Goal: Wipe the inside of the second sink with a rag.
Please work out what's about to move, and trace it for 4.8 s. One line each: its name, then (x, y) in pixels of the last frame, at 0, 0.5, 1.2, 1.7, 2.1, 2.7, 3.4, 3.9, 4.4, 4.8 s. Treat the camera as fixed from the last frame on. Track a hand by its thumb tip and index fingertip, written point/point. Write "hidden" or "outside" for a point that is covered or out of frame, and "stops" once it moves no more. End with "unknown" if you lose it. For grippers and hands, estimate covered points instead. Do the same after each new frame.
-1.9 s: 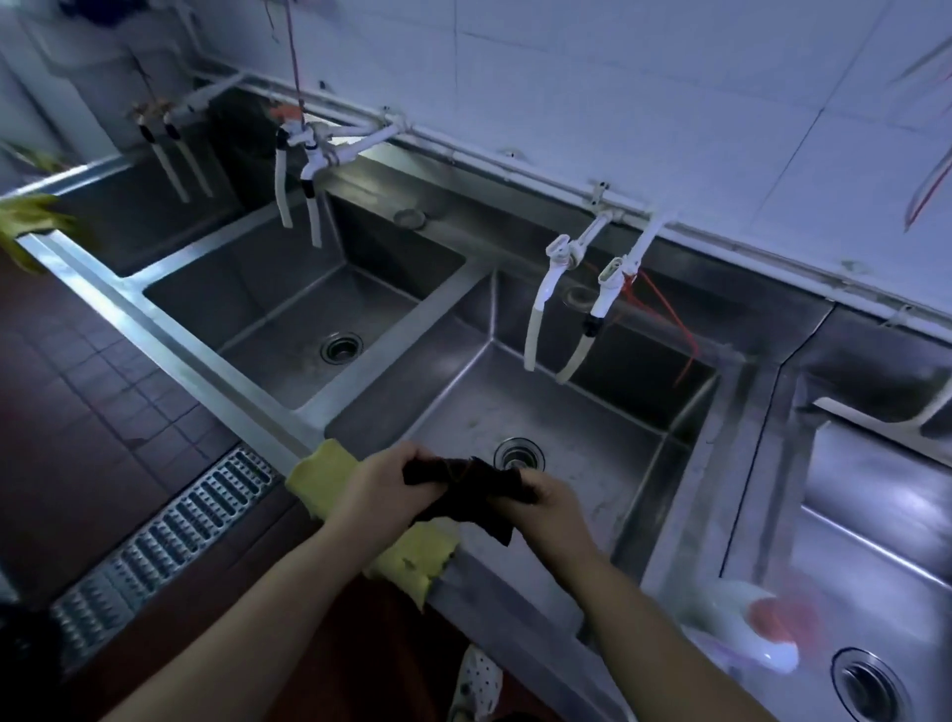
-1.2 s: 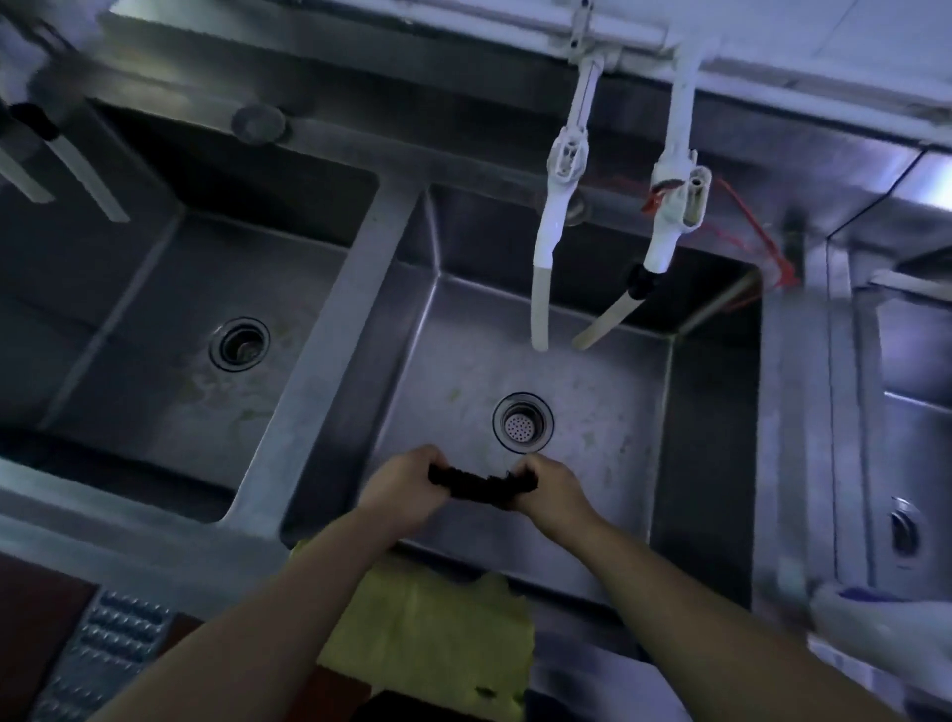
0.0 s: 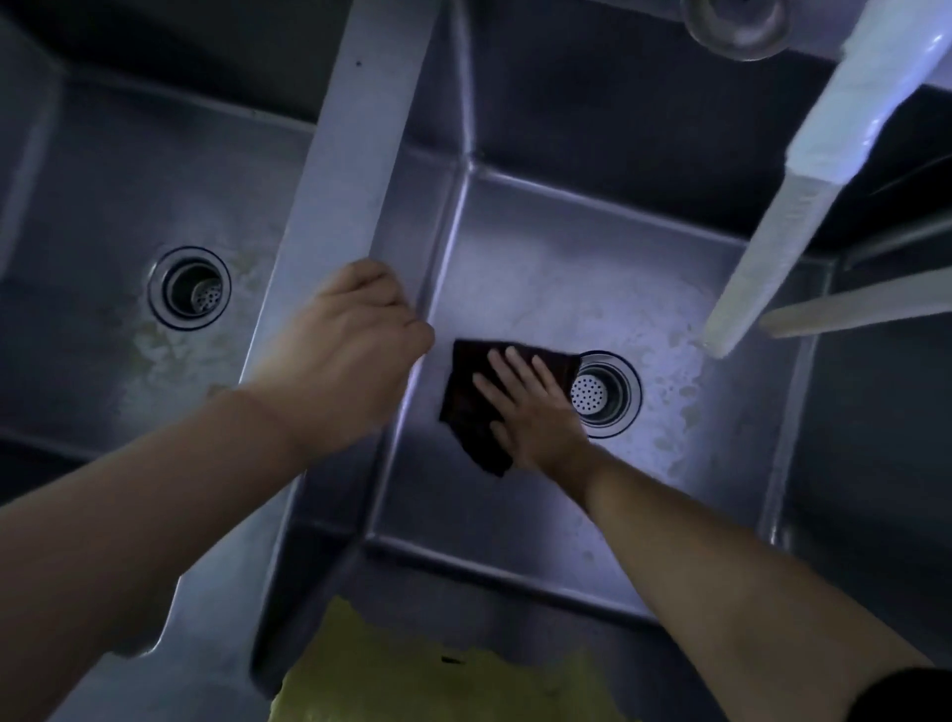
dark brown rag: (498, 399) (550, 240) (424, 492) (477, 307) (511, 224) (738, 367) (519, 314) (436, 478) (633, 536) (531, 462)
left hand: (381, 353)/(398, 360) (377, 344)/(399, 361) (390, 344)/(409, 357) (387, 332)/(401, 354) (370, 343)/(387, 365) (377, 343)/(388, 361) (381, 344)/(393, 359) (368, 352)/(390, 357) (364, 364)/(382, 373) (370, 382)/(387, 388)
right hand: (498, 429)/(484, 383) (514, 272)/(523, 210) (407, 554)/(406, 530) (439, 333)/(442, 290) (481, 246)/(494, 196) (694, 362)/(729, 333) (472, 348)/(490, 291) (418, 536)/(400, 488) (622, 582)/(593, 519) (496, 497)/(493, 432)

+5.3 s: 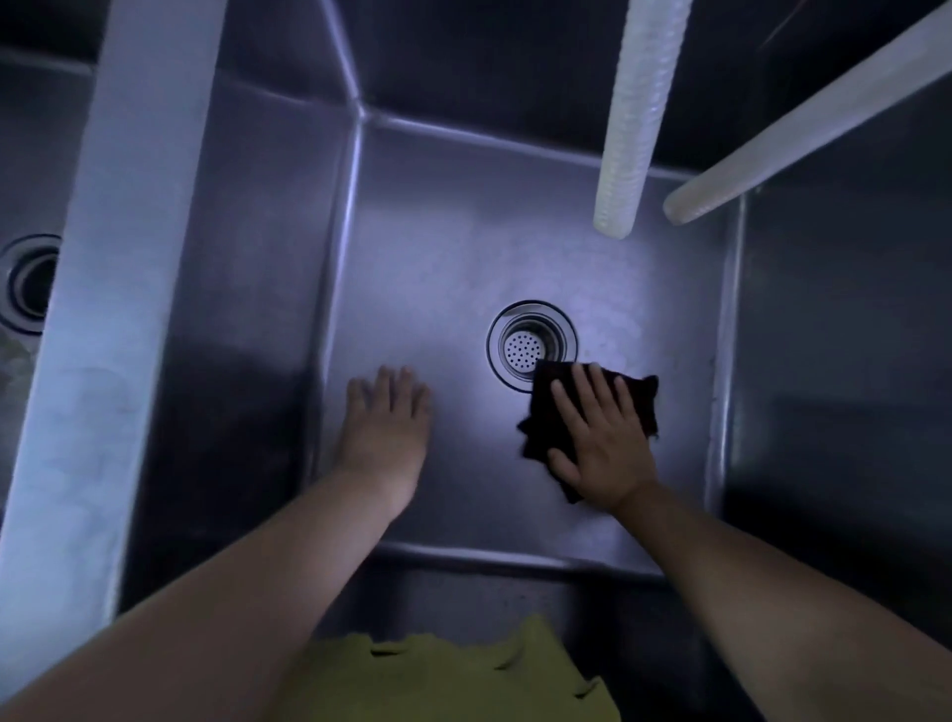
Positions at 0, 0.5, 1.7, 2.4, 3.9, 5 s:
dark brown rag: (588, 421) (580, 262) (561, 379) (553, 364) (553, 384) (428, 189)
left hand: (400, 456)/(417, 378) (395, 452)/(413, 373) (455, 441)/(473, 351) (462, 410)/(510, 321) (469, 420)/(516, 323) (461, 379)/(499, 302)
right hand: (553, 441)/(561, 374) (536, 259)/(577, 218) (518, 377)/(542, 348) (519, 371)/(527, 368) (518, 404)/(528, 357) (388, 205)/(386, 148)

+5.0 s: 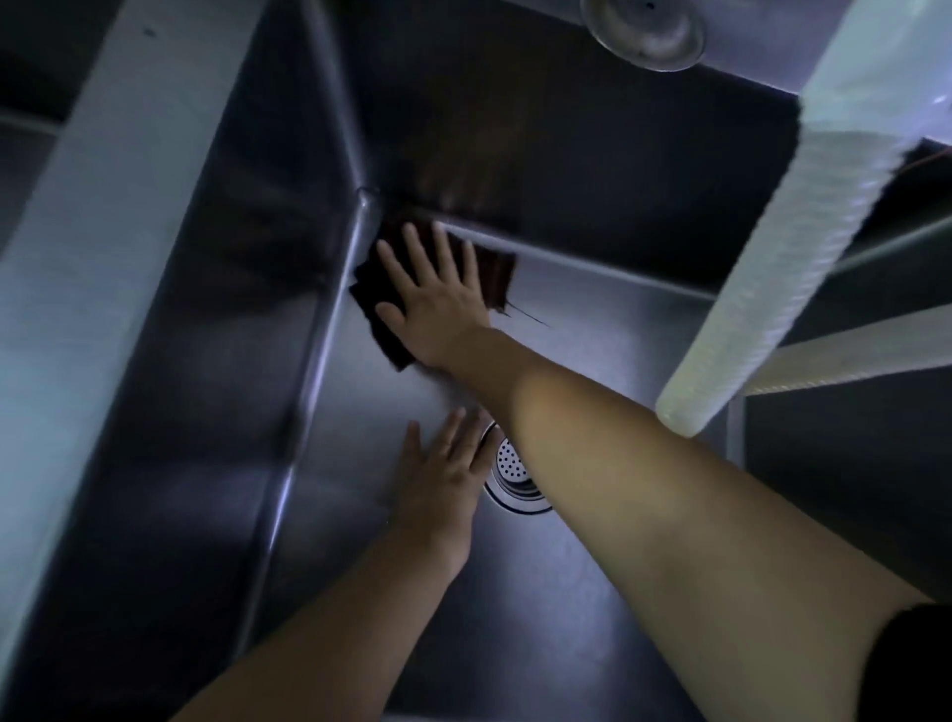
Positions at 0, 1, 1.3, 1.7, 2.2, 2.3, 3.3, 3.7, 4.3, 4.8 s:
dark brown rag: (428, 286) (676, 468) (655, 524) (696, 353) (688, 610) (693, 614) (770, 592) (852, 490) (765, 684) outside
left hand: (449, 498)/(498, 413) (450, 523)/(500, 417) (451, 520)/(501, 419) (443, 529)/(500, 424) (452, 540)/(501, 426) (456, 530)/(502, 425) (457, 541)/(504, 428) (440, 548)/(476, 466) (376, 590)/(414, 515) (369, 566)/(378, 526)
right hand: (383, 300)/(387, 242) (630, 491)/(652, 436) (604, 548)/(624, 480) (661, 361)/(685, 313) (643, 629)/(671, 551) (660, 632)/(670, 551) (750, 630)/(736, 583) (809, 533)/(801, 462) outside/(751, 716) outside

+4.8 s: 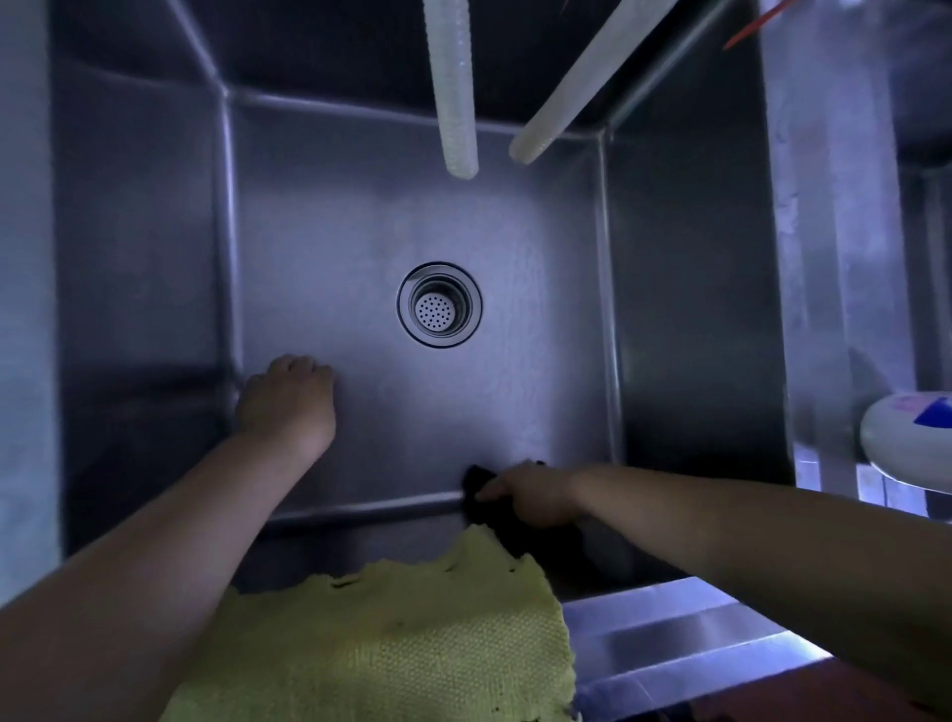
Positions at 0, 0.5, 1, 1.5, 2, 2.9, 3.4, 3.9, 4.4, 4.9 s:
dark brown rag: (498, 496) (415, 531) (545, 456) (349, 448) (360, 260) (503, 326) (398, 193) (310, 131) (512, 160) (545, 358)
left hand: (318, 395)/(320, 370) (287, 378)/(282, 368) (241, 332)/(254, 304) (129, 338)/(156, 329) (149, 317)/(168, 323) (211, 298)/(182, 315) (214, 300)/(191, 316) (204, 305)/(193, 327) (209, 296)/(200, 298) (203, 302)/(186, 308)
right hand: (508, 494)/(463, 486) (450, 534)/(390, 537) (562, 465)/(534, 469) (370, 492)/(324, 480) (356, 300)/(325, 262) (477, 368)/(458, 325) (339, 230)/(344, 185) (284, 178)/(262, 126) (480, 185)/(492, 148) (508, 394)/(508, 348)

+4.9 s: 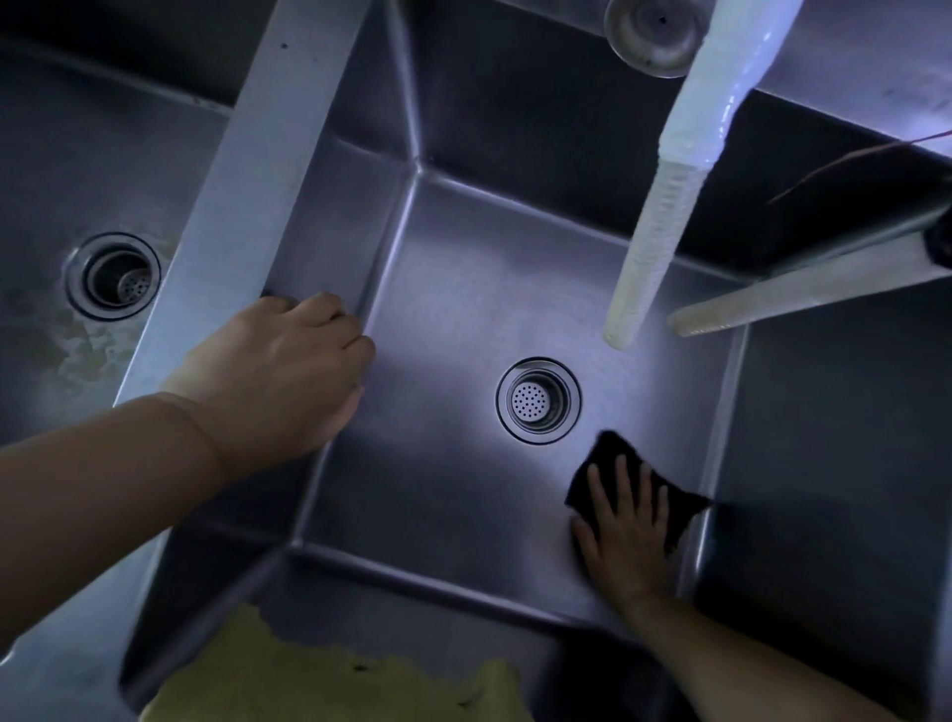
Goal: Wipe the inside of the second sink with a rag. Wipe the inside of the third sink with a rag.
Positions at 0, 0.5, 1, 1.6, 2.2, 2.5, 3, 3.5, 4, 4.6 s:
dark brown rag: (631, 496) (482, 455) (472, 402) (590, 537) outside hidden hidden outside outside outside
left hand: (345, 373)/(329, 372) (342, 379)/(326, 373) (340, 381)/(321, 377) (302, 403)/(287, 406) outside unknown
right hand: (579, 518)/(593, 469) (460, 495)/(437, 454) (448, 441)/(431, 404) (606, 555)/(573, 500) outside unknown

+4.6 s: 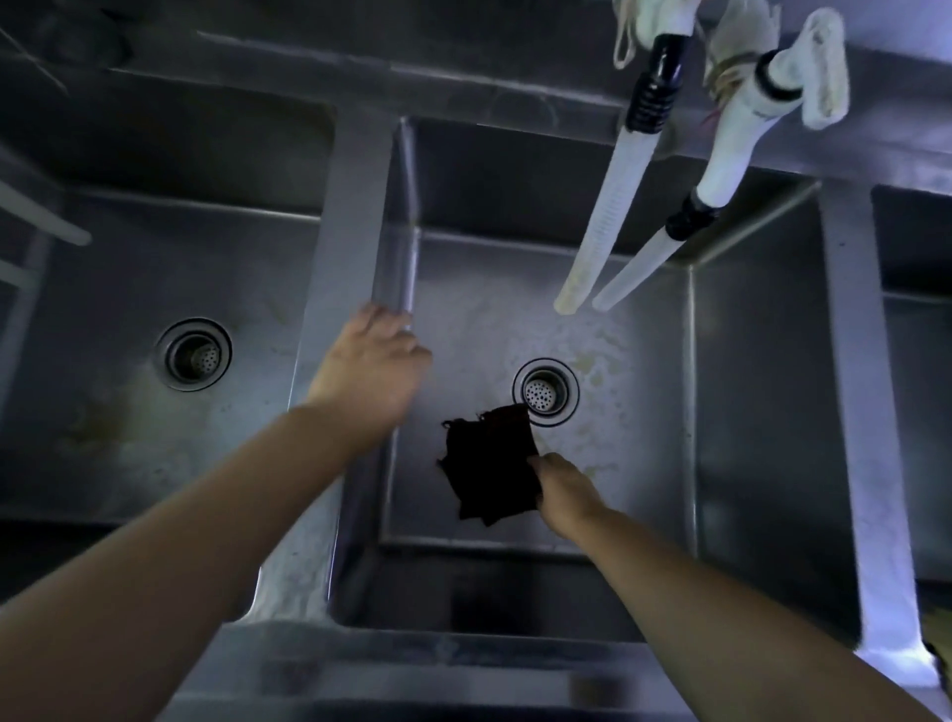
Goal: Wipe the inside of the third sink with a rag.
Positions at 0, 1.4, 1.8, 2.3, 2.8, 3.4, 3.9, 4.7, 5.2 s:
dark brown rag: (491, 463) (430, 355) (424, 473) (428, 422) (450, 262) (572, 292) (459, 387) (430, 378) (427, 515)
left hand: (396, 381)/(399, 377) (391, 312)/(393, 324) (386, 314)/(393, 326) (388, 316)/(393, 326) (390, 312)/(390, 324) (391, 315)/(394, 325) (391, 314)/(390, 328) (386, 314)/(385, 330) (382, 319)/(382, 331)
right hand: (536, 491)/(526, 465) (405, 382)/(412, 339) (425, 515)/(398, 490) (442, 432)/(410, 423) (429, 281)/(420, 244) (552, 308)/(569, 275) (448, 431)/(435, 390) (405, 418)/(412, 367) (443, 540)/(416, 537)

